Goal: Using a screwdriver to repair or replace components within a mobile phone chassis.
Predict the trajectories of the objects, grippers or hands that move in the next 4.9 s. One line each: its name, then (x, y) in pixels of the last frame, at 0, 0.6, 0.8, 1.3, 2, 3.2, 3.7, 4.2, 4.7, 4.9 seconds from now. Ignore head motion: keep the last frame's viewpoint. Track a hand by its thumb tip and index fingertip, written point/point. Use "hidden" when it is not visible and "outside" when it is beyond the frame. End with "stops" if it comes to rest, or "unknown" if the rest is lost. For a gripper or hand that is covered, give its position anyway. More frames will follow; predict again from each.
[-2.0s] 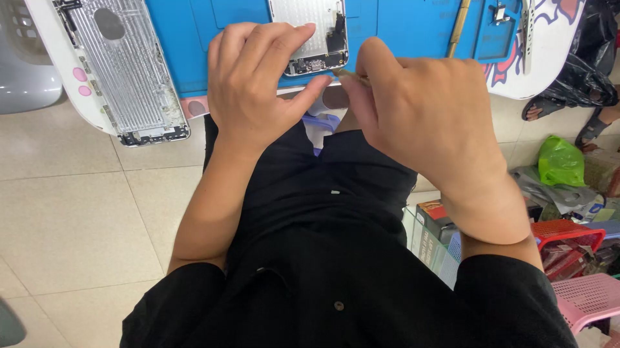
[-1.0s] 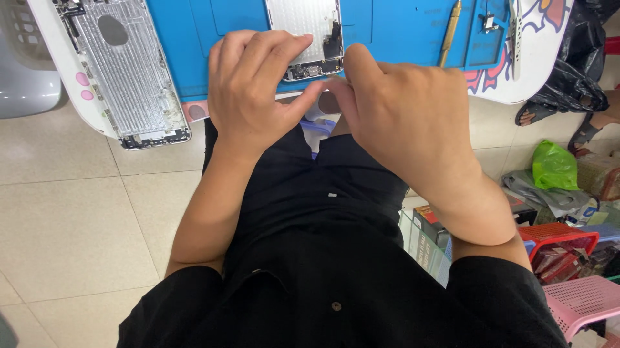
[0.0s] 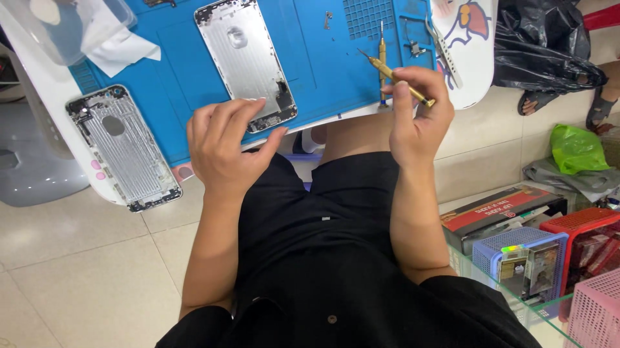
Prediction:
gold precision screwdriver with black collar: (398, 81) (394, 86) (372, 99) (330, 79) (327, 87) (332, 83) (320, 85) stops
left hand: (282, 129)/(262, 103) (286, 128)/(266, 106) (285, 128)/(264, 107) (282, 119)/(258, 99) (279, 111)/(264, 102) (273, 107)/(263, 115) (272, 106)/(262, 116) (273, 109)/(264, 116) (275, 110)/(265, 116) (279, 109)/(265, 112)
right hand: (399, 81)/(400, 75) (396, 83)/(395, 78) (389, 90)/(382, 96) (342, 57)/(340, 68) (336, 64)/(338, 75) (353, 73)/(337, 72) (334, 78)/(322, 74) stops

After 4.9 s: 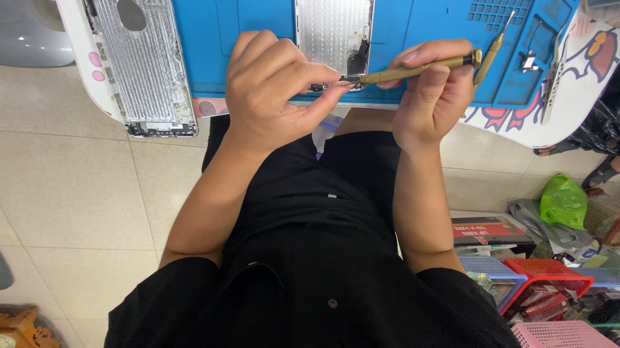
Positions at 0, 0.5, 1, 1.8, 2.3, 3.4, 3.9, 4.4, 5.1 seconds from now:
gold precision screwdriver with black collar: (412, 71) (417, 69) (417, 70) (418, 67) (417, 68) (385, 81) (366, 92) (368, 94) (402, 75)
left hand: (345, 83)/(330, 82) (340, 87)/(333, 85) (341, 86)/(333, 86) (346, 85)/(332, 85) (341, 86)/(332, 83) (326, 107)/(315, 48) (318, 94)/(315, 41) (319, 95)/(313, 43) (314, 110)/(316, 46)
right hand: (439, 72)/(419, 57) (448, 70)/(425, 56) (446, 73)/(425, 57) (447, 68)/(425, 53) (443, 69)/(424, 54) (358, 77)/(364, 70) (339, 87)/(351, 78) (341, 89)/(352, 81) (387, 89)/(392, 63)

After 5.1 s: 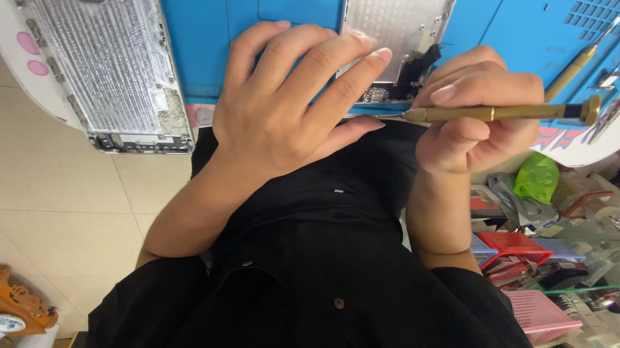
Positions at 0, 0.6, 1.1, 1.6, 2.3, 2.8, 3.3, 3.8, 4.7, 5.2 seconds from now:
gold precision screwdriver with black collar: (484, 114) (496, 91) (454, 138) (436, 116) (428, 113) (428, 117) (427, 124) (427, 119) (461, 103) (436, 116)
left hand: (346, 127)/(370, 57) (355, 137)/(362, 80) (358, 134)/(357, 75) (345, 123)/(356, 61) (341, 119)/(352, 58) (341, 119)/(351, 61) (344, 120)/(355, 63) (348, 115)/(354, 60) (344, 131)/(355, 70) (345, 115)/(357, 63)
right hand: (467, 137)/(465, 88) (466, 90)/(479, 74) (408, 154)/(419, 114) (383, 124)/(398, 91) (369, 121)/(394, 89) (365, 126)/(393, 89) (364, 133)/(392, 94) (363, 130)/(394, 91) (414, 108)/(414, 89) (376, 103)/(395, 86)

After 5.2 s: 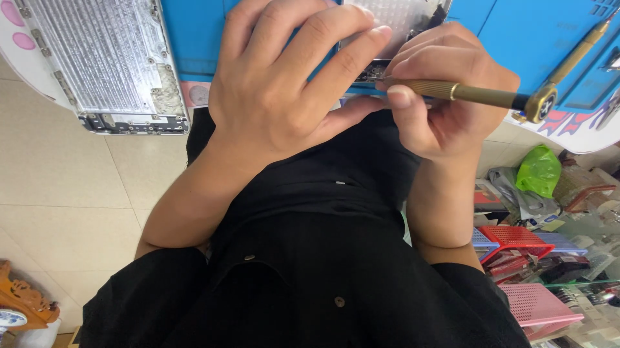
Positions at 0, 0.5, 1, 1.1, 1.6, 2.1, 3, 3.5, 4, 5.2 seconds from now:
gold precision screwdriver with black collar: (453, 91) (445, 86) (437, 92) (432, 94) (428, 92) (407, 75) hidden hidden hidden hidden
left hand: (354, 92)/(369, 31) (352, 98)/(368, 28) (354, 102)/(367, 32) (353, 102)/(366, 34) (351, 99)/(367, 38) (376, 118)/(382, 69) (376, 88)/(377, 74) (351, 137)/(365, 78) (322, 96)/(366, 25) (327, 83)/(361, 31)
right hand: (388, 78)/(408, 60) (381, 75)/(404, 55) (373, 76)/(397, 62) (370, 76)/(395, 63) (364, 74)/(393, 62) (372, 67)/(400, 56) (402, 161)/(435, 115) (382, 145)/(393, 97) (351, 125)/(390, 68) (352, 96)/(410, 113)

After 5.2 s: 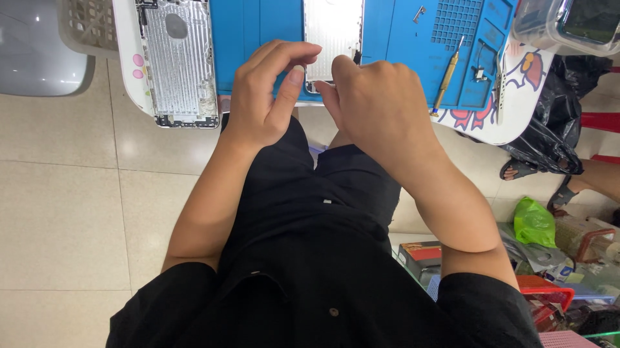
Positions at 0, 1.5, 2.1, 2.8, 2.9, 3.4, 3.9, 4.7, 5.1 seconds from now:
gold precision screwdriver with black collar: hidden (491, 120) (524, 100) (495, 121) (534, 129) outside outside (446, 136) (434, 175)
small black phone speaker module with silver plate: outside outside outside outside outside outside outside (368, 132) (365, 171)
left hand: (302, 67)/(315, 51) (323, 49)/(329, 35) (326, 52)/(331, 41) (323, 49)/(329, 36) (320, 49)/(324, 35) (316, 44)/(318, 33) (317, 48)/(322, 37) (344, 124)/(343, 87) (368, 175)/(378, 152)
right hand: (318, 85)/(349, 89) (535, 174)/(494, 91) (545, 156)/(513, 91) (502, 128)/(523, 99) (487, 123)/(527, 116) outside outside (394, 137)/(433, 141) (383, 180)/(415, 181)

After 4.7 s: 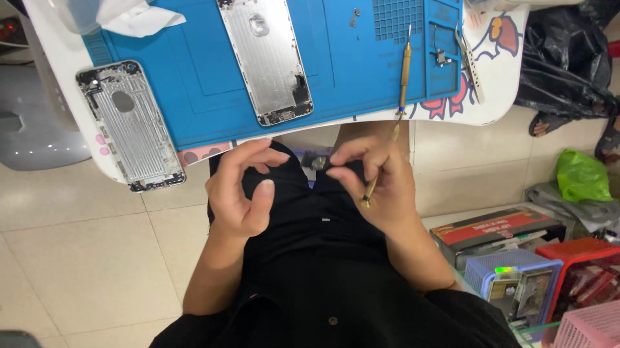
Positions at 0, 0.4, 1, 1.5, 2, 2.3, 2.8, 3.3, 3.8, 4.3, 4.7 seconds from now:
gold precision screwdriver with black collar: (383, 159) (385, 196) (390, 230) (381, 227) (395, 208) (393, 204) (379, 196) (383, 178) (369, 165) (371, 175) (377, 194)
small black phone speaker module with silver plate: (318, 162) (325, 199) (313, 219) (321, 222) (335, 233) (339, 230) (332, 229) (336, 208) (326, 203) (331, 201) (340, 211)
left hand: (268, 176)/(263, 140) (314, 212)/(321, 187) (292, 222)/(323, 208) (298, 224)/(324, 205) (322, 259)/(321, 227) (343, 253)/(326, 237) (339, 248)/(314, 239) (328, 235)/(308, 195) (326, 215)/(308, 181) (323, 225)/(322, 183) (328, 235)/(332, 194)
right hand: (333, 169)/(370, 167) (338, 209)/(366, 206) (353, 235)/(356, 226) (332, 236)/(341, 227) (355, 226)/(365, 215) (351, 218)/(359, 208) (349, 214)/(349, 202) (346, 196)/(355, 180) (334, 189)/(342, 174) (331, 200)/(336, 187) (338, 221)/(335, 201)

